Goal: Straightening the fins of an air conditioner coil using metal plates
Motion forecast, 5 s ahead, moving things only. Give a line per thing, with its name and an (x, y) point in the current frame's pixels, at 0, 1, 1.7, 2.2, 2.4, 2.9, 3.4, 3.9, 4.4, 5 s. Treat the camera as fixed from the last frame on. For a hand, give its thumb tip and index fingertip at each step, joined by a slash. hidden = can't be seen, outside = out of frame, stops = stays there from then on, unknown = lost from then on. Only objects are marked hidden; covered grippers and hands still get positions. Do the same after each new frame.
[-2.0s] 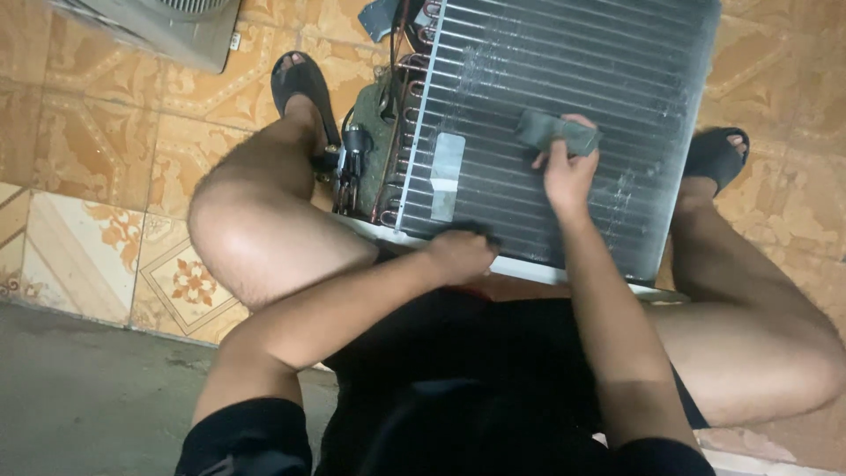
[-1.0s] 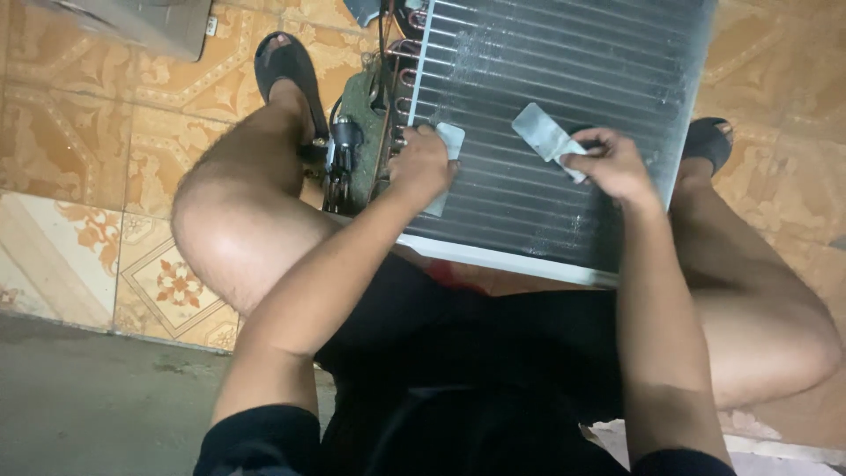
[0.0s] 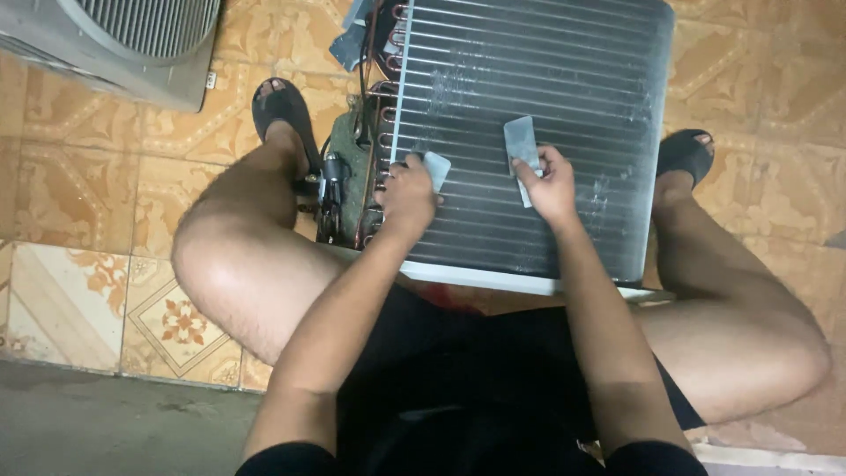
gray metal plate: (525, 159) (531, 156) (466, 182) (468, 185) (462, 184) (457, 193) stops
metal plate with white band: (426, 182) (414, 165) (396, 168) (393, 175) (392, 173) (396, 188) stops
left hand: (436, 198)/(413, 171) (434, 172)/(405, 154) (400, 164)/(397, 149) (395, 174)/(389, 149) (393, 170)/(389, 155) (402, 175)/(403, 157) (408, 179)/(407, 161) (409, 178)/(408, 158) (403, 177)/(399, 159) (407, 181)/(401, 163)
right hand: (515, 164)/(521, 159) (525, 155)/(536, 143) (447, 164)/(451, 160) (454, 176)/(449, 165) (447, 172)/(441, 161) (433, 179)/(437, 173) stops

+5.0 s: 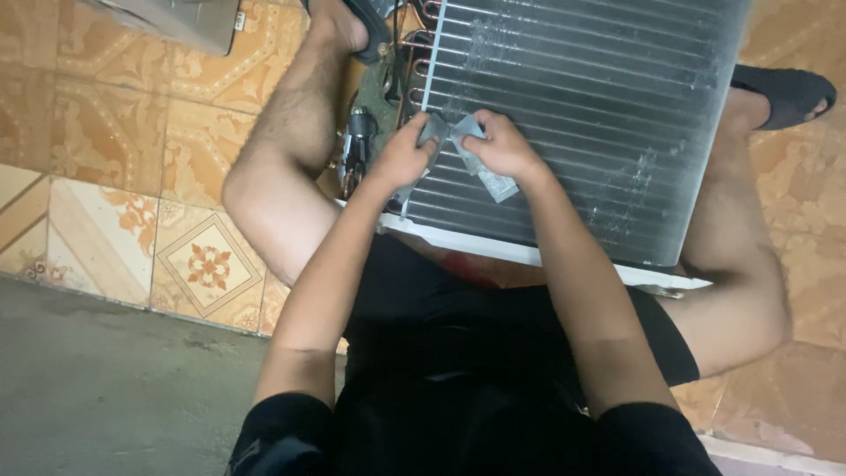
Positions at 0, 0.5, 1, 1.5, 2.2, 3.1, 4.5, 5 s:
gray metal plate: (482, 159) (481, 157) (536, 161) (668, 212) (629, 232) (648, 230) (628, 235) (632, 231)
metal plate with white band: (423, 153) (423, 155) (411, 155) (517, 198) (560, 220) (556, 219) (552, 230) (552, 226)
left hand: (437, 142)/(432, 122) (437, 148)/(432, 126) (408, 128)/(404, 114) (533, 191)/(534, 164) (582, 214)/(588, 200) (581, 213)/(580, 197) (577, 222)/(575, 215) (573, 218)/(579, 218)
right hand: (463, 143)/(463, 135) (456, 140)/(464, 136) (532, 141)/(530, 125) (651, 199)/(659, 201) (620, 212)/(626, 226) (637, 218)/(644, 232) (614, 222)/(627, 238) (616, 221)/(627, 235)

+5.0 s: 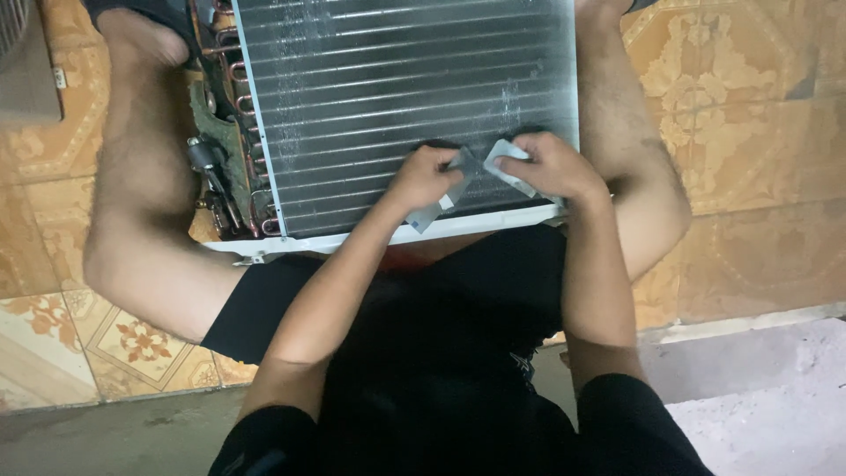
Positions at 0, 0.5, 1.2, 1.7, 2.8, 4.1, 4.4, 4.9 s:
gray metal plate: (521, 171) (520, 178) (521, 180) (519, 178) (532, 147) (581, 100) (565, 104) (555, 101)
metal plate with white band: (444, 192) (446, 195) (446, 199) (448, 197) (448, 164) (432, 116) (445, 98) (467, 93)
left hand: (461, 177)/(467, 174) (466, 181)/(468, 175) (465, 181)/(467, 183) (465, 181)/(473, 172) (449, 142)/(462, 103) (448, 133)/(453, 140) (476, 115)/(485, 84) (488, 94)/(493, 67)
right hand: (501, 166)/(518, 175) (500, 170)/(519, 178) (498, 171)/(516, 181) (500, 172)/(515, 179) (532, 132)/(541, 86) (559, 95)/(562, 71) (543, 102)/(541, 80) (535, 106)/(539, 78)

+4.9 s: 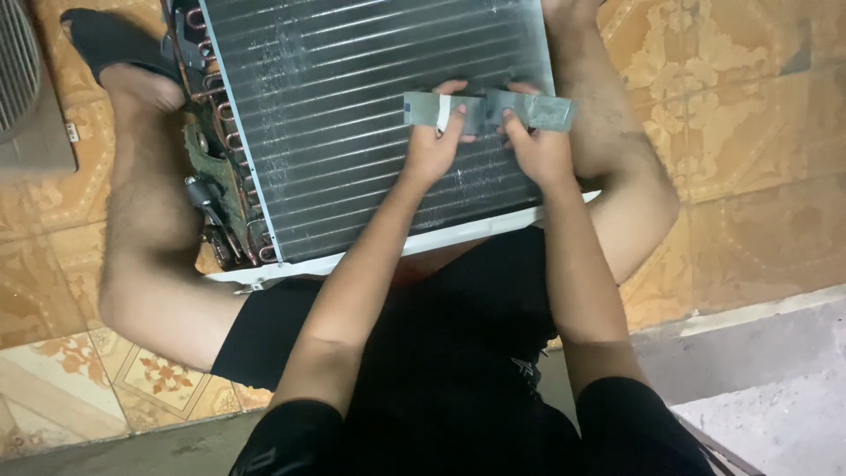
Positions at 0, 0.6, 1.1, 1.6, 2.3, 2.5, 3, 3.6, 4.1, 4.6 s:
gray metal plate: (529, 111) (524, 119) (525, 107) (523, 103) (538, 115) (545, 121) (544, 151) stops
metal plate with white band: (443, 111) (450, 124) (451, 121) (452, 123) (451, 136) (447, 150) (453, 161) stops
left hand: (462, 110)/(464, 84) (480, 128)/(464, 109) (468, 125)/(462, 104) (470, 126)/(458, 103) (474, 138)/(463, 119) (472, 155)/(459, 138) (474, 166)/(467, 146) (479, 170)/(468, 150) (487, 174)/(470, 153) (484, 172)/(466, 146)
right hand: (510, 117)/(510, 90) (502, 122)/(504, 114) (499, 109)/(498, 118) (498, 103)/(502, 103) (519, 132)/(521, 108) (523, 137)/(521, 98) (518, 162)/(515, 134) (516, 171)/(509, 141) (516, 168)/(512, 138) (512, 162)/(509, 134)

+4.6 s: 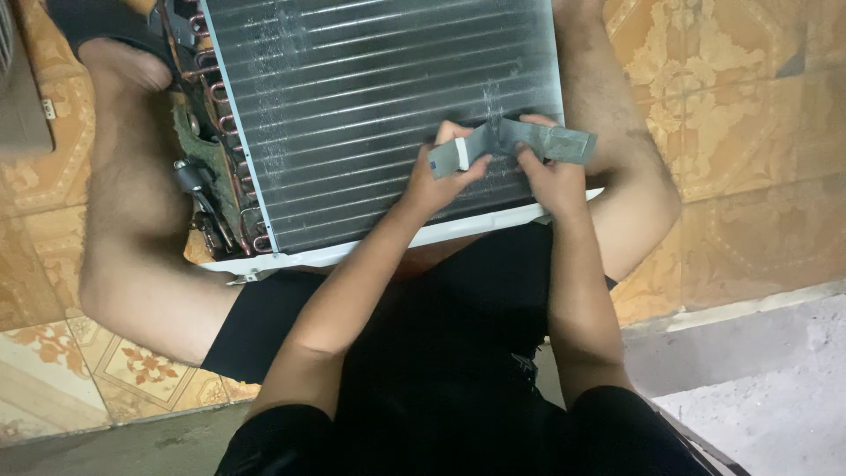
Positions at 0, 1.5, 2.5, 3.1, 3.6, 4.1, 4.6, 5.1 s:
gray metal plate: (547, 141) (549, 140) (545, 139) (555, 141) (592, 137) (570, 127) (552, 126) (554, 125)
right hand: (519, 153)/(517, 124) (520, 147)/(520, 129) (516, 151)/(523, 139) (531, 153)/(533, 112) (559, 144)/(562, 116) (538, 137)/(546, 105) (527, 138)/(529, 108) (529, 135)/(531, 105)

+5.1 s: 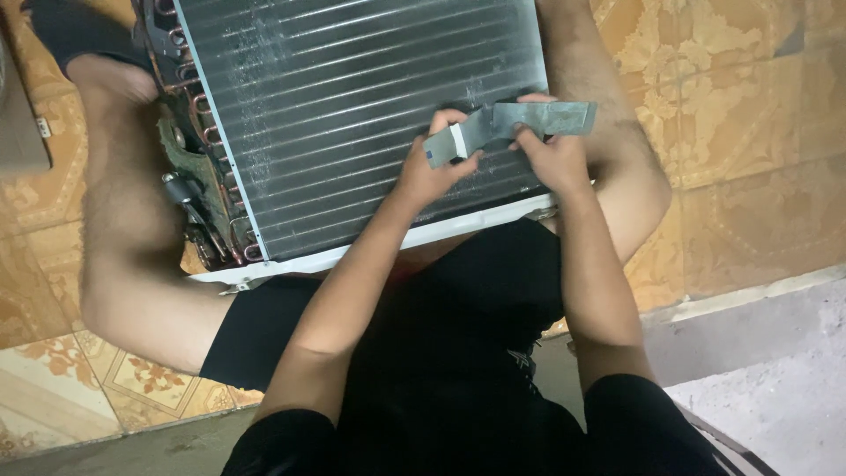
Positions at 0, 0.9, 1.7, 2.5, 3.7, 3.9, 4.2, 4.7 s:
gray metal plate: (543, 119) (542, 119) (543, 119) (544, 119) (539, 103) (537, 101) (537, 105) (561, 86)
metal plate with white band: (457, 139) (457, 136) (457, 134) (459, 127) (453, 120) (453, 119) (451, 122) (444, 111)
left hand: (480, 157)/(464, 119) (482, 151)/(466, 118) (483, 147)/(467, 116) (481, 141)/(469, 110) (476, 137)/(466, 103) (475, 136)/(466, 100) (473, 136)/(467, 103) (467, 125)/(456, 90)
right hand: (518, 130)/(519, 100) (519, 130)/(518, 101) (518, 130)/(516, 104) (518, 129)/(516, 107) (514, 112)/(508, 134) (508, 115)/(502, 142) (516, 121)/(509, 121) (540, 101)/(534, 105)

